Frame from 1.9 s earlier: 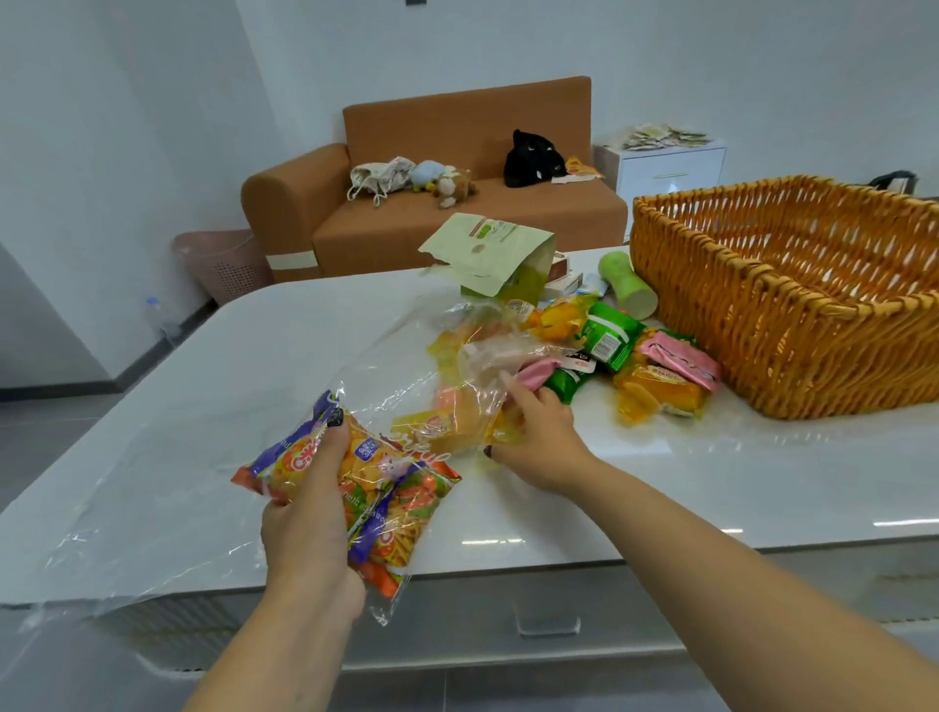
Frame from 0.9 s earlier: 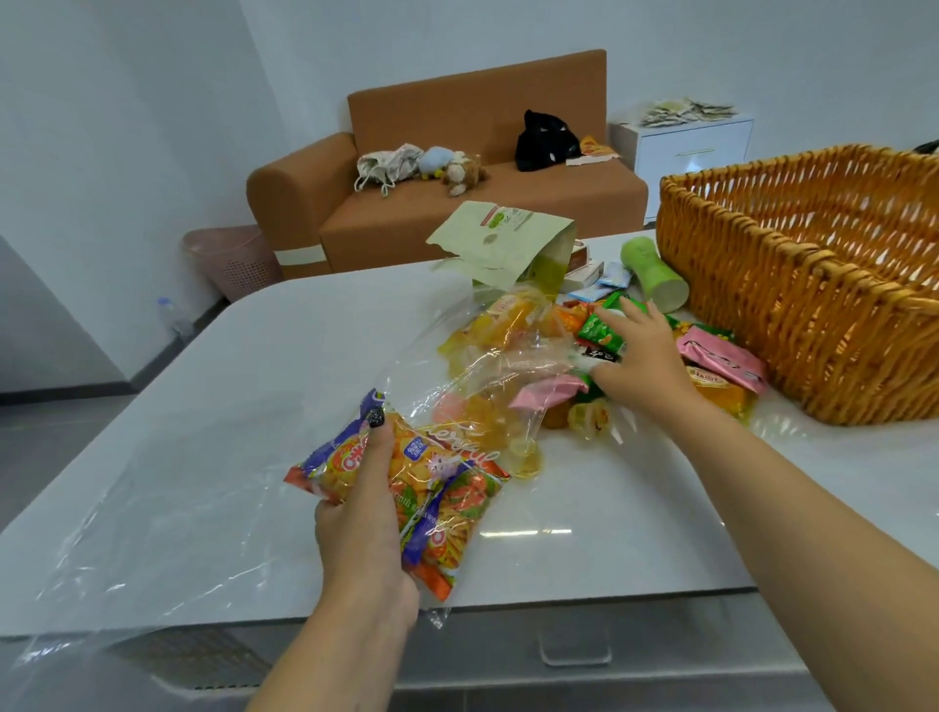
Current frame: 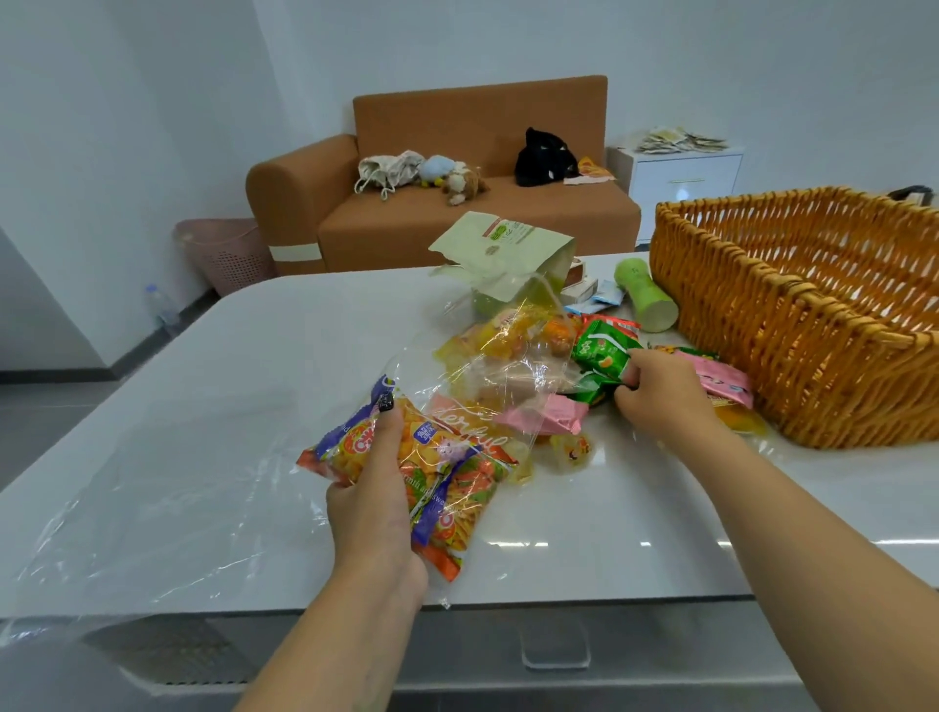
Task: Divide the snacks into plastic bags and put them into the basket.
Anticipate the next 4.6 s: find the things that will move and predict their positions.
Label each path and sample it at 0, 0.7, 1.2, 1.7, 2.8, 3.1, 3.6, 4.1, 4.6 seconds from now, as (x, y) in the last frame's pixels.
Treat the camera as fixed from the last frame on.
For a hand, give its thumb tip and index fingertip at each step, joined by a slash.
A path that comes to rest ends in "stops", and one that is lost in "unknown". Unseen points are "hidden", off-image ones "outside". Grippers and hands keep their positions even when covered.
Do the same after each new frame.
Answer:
clear plastic bag with orange snack packets: (437, 440) (456, 451) (445, 454) (477, 467) (542, 528) (527, 512) (509, 470) (450, 430) (450, 425)
green snack packet: (594, 386) (663, 507) (767, 368) (794, 407) (622, 523) (587, 473) (543, 447) (460, 398) (452, 395)
green snack packet: (605, 346) (605, 346) (605, 346) (605, 346) (605, 346) (605, 346) (605, 346) (613, 382) (590, 369)
left hand: (401, 401)/(390, 436) (420, 407)/(424, 432) (396, 429)/(422, 435) (439, 441)/(434, 427) (501, 506)/(507, 472) (497, 487)/(522, 475) (447, 452)/(489, 442) (398, 419)/(444, 415) (402, 411)/(447, 417)
right hand: (626, 392)/(633, 395) (716, 478)/(710, 481) (753, 438)/(731, 360) (737, 366)/(723, 364) (599, 474)/(585, 460) (597, 453)/(579, 431) (726, 321)/(698, 312) (624, 409)/(636, 366) (619, 399)/(613, 355)

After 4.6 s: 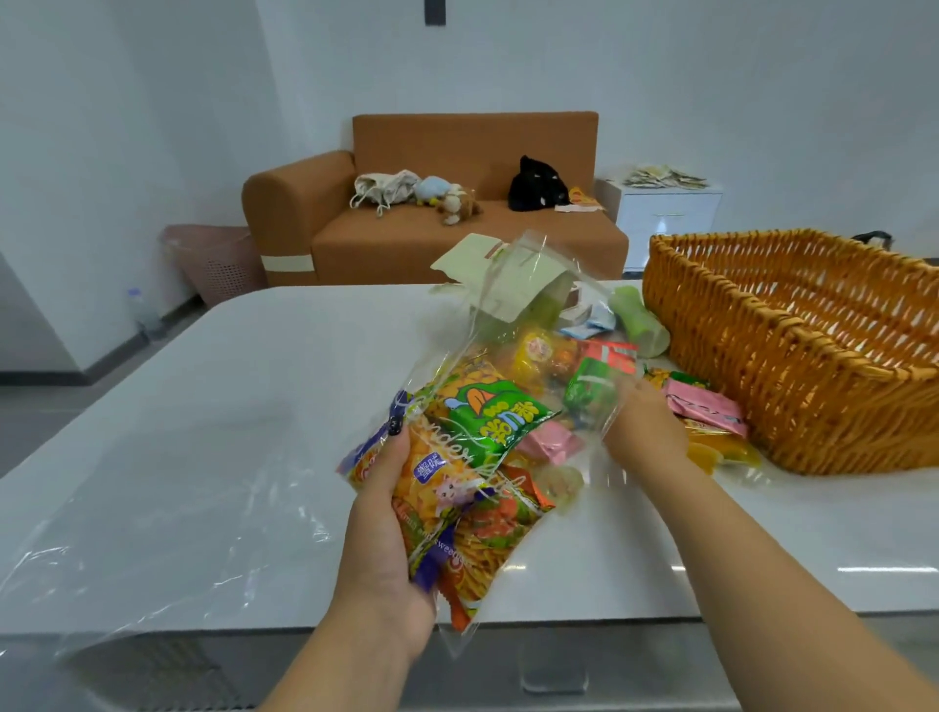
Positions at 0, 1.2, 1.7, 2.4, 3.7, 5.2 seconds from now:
clear plastic bag with orange snack packets: (469, 440) (479, 519) (490, 522) (503, 514) (514, 528) (500, 493)
green snack packet: (484, 411) (525, 490) (542, 514) (569, 514) (579, 544) (575, 473)
green snack packet: (591, 391) (777, 392) (662, 495) (752, 476) (701, 426) (505, 423)
flat pink snack packet: (704, 407) hidden hidden hidden hidden (692, 421)
left hand: (422, 426)/(466, 432) (439, 485)/(450, 473) (451, 486)/(449, 469) (470, 489)/(459, 462) (484, 506)/(460, 471) (431, 455)/(468, 455)
right hand: (617, 421)/(611, 378) (756, 390)/(729, 366) (677, 530)/(628, 464) (823, 550)/(708, 478) (742, 453)/(690, 425) (707, 415)/(692, 406)

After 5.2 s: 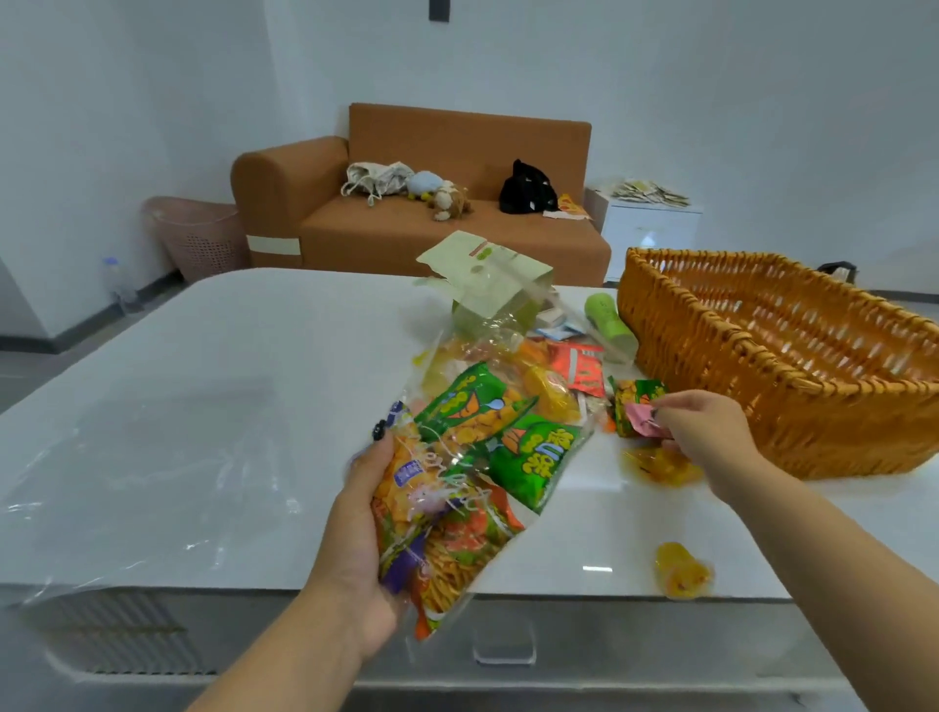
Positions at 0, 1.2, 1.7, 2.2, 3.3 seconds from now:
clear plastic bag with orange snack packets: (462, 470) (454, 447) (444, 447) (440, 458) (472, 506)
green snack packet: (531, 455) (514, 432) (502, 431) (505, 453) (547, 538)
green snack packet: (472, 408) (458, 391) (443, 392) (452, 401) (506, 460)
green snack packet: (634, 404) (581, 453) (568, 471) (619, 471) (608, 447)
left hand: (401, 430)/(435, 435) (404, 414)/(443, 425) (390, 412)/(427, 423) (393, 422)/(424, 430) (428, 465)/(456, 469)
right hand: (659, 415)/(646, 406) (609, 448)/(606, 439) (577, 472)/(582, 439) (647, 467)/(621, 449) (657, 463)/(628, 422)

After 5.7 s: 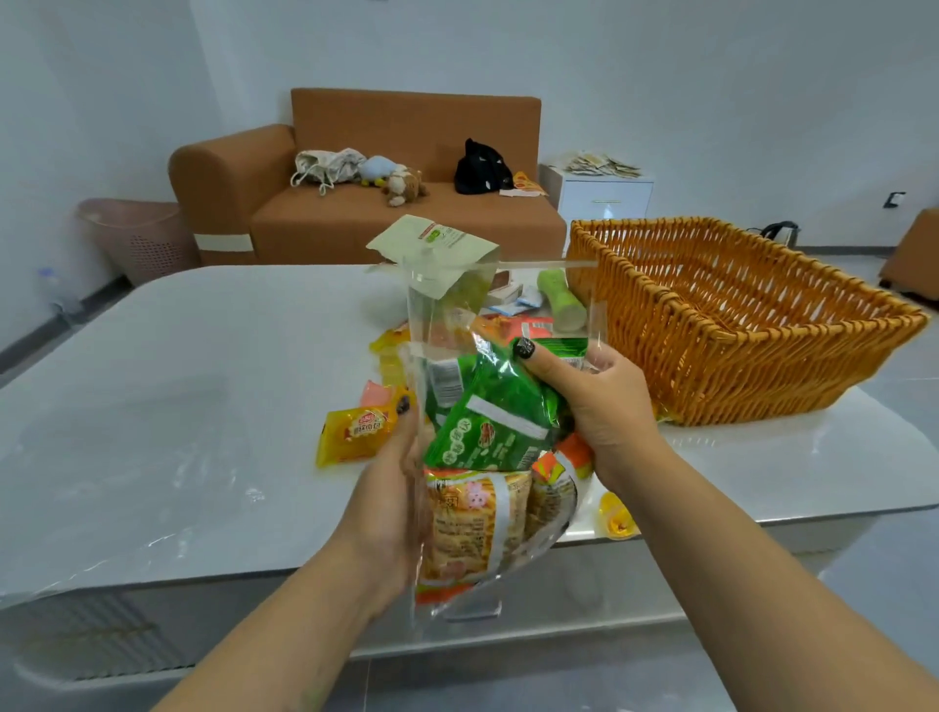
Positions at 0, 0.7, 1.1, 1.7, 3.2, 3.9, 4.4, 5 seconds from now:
clear plastic bag with orange snack packets: (491, 455) (460, 462) (456, 470) (474, 473) (487, 478) (486, 486) (489, 487) (471, 499)
green snack packet: (496, 418) (454, 426) (448, 444) (467, 447) (478, 460) (478, 461) (482, 468) (468, 489)
left hand: (426, 400)/(493, 419) (397, 382)/(397, 382) (393, 392)/(369, 386) (397, 387)/(383, 394) (400, 423)/(415, 404) (365, 428)/(387, 449) (425, 440)/(393, 440) (440, 445)/(393, 416)
right hand: (519, 359)/(538, 358) (521, 356)/(502, 353) (541, 373)/(517, 362) (549, 386)/(539, 373) (591, 402)/(602, 407) (585, 410)/(584, 414) (598, 387)/(588, 414) (447, 405)/(474, 380)

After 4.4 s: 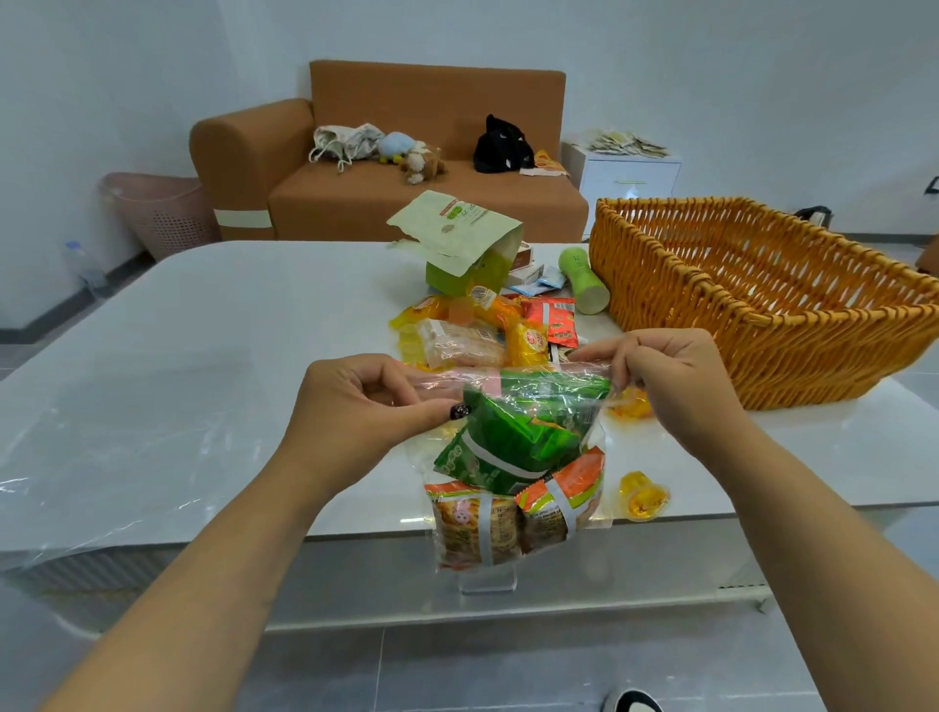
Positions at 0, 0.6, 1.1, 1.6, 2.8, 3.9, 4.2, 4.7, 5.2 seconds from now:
clear plastic bag with orange snack packets: (514, 462) (496, 474) (518, 467) (523, 466) (501, 466) (542, 502) (600, 534) (629, 447) (642, 454)
green snack packet: (506, 443) (493, 463) (513, 445) (516, 437) (486, 431) (553, 482) (612, 515) (619, 425) (644, 431)
wicker basket: (756, 297) (756, 297) (756, 297) (756, 297) (756, 297) (756, 297) (756, 297) (778, 301) (835, 336)
left hand: (449, 414)/(418, 413) (466, 419)/(420, 388) (452, 421)/(419, 381) (443, 391)/(466, 406) (482, 400)/(433, 364) (538, 468)/(524, 381) (611, 498)/(584, 415) (614, 412)/(558, 357) (639, 421)/(584, 356)
right hand: (626, 367)/(616, 393) (475, 379)/(499, 356) (572, 391)/(569, 362) (610, 382)/(607, 370) (607, 443)/(647, 422) (605, 379)/(579, 387) (647, 450)/(636, 422) (754, 325)/(766, 307) (759, 355)/(764, 354)

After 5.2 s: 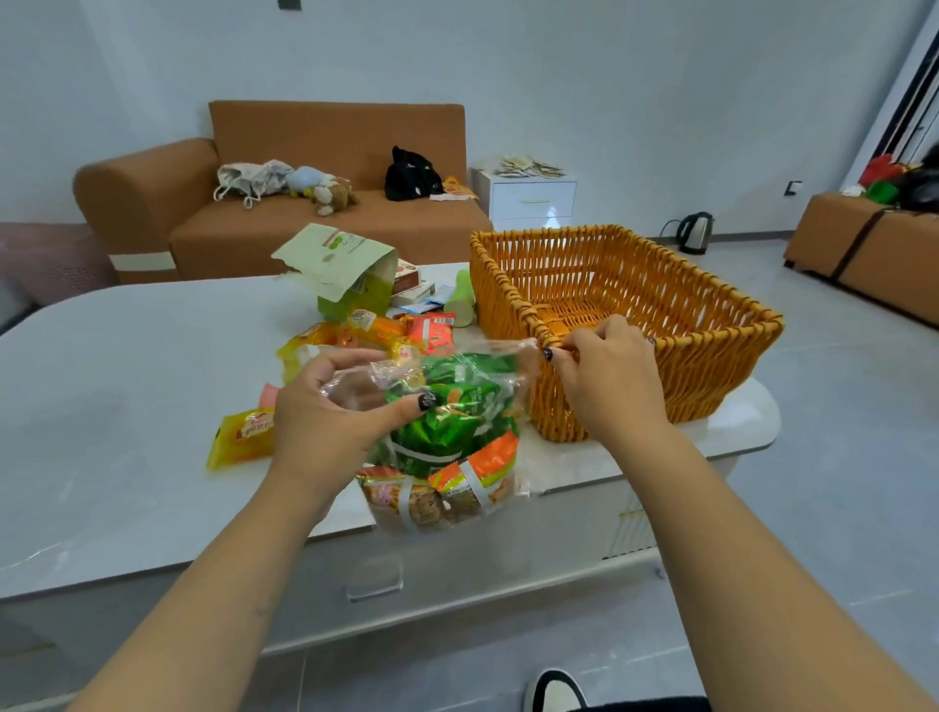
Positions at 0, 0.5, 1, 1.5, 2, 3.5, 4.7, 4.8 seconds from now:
clear plastic bag with orange snack packets: (443, 437) (398, 470) (384, 502) (449, 277) (570, 280) (553, 314) (519, 314) (519, 314)
green snack packet: (443, 418) (396, 466) (374, 492) (452, 248) (566, 262) (555, 325) (526, 318) (526, 318)
wicker basket: (616, 323) (597, 328) stops
left hand: (431, 409)/(393, 360) (411, 449)/(385, 373) (374, 544)/(375, 478) (388, 441)/(333, 364) (459, 503)/(437, 416) (422, 515)/(414, 430) (63, 527)/outside (67, 537)/outside
right hand: (557, 344)/(570, 344) (437, 443)/(418, 375) (400, 515)/(390, 439) (458, 284)/(482, 236) (564, 281)/(593, 245) (551, 313)/(570, 296) (308, 501)/(320, 473) (300, 514)/(310, 485)

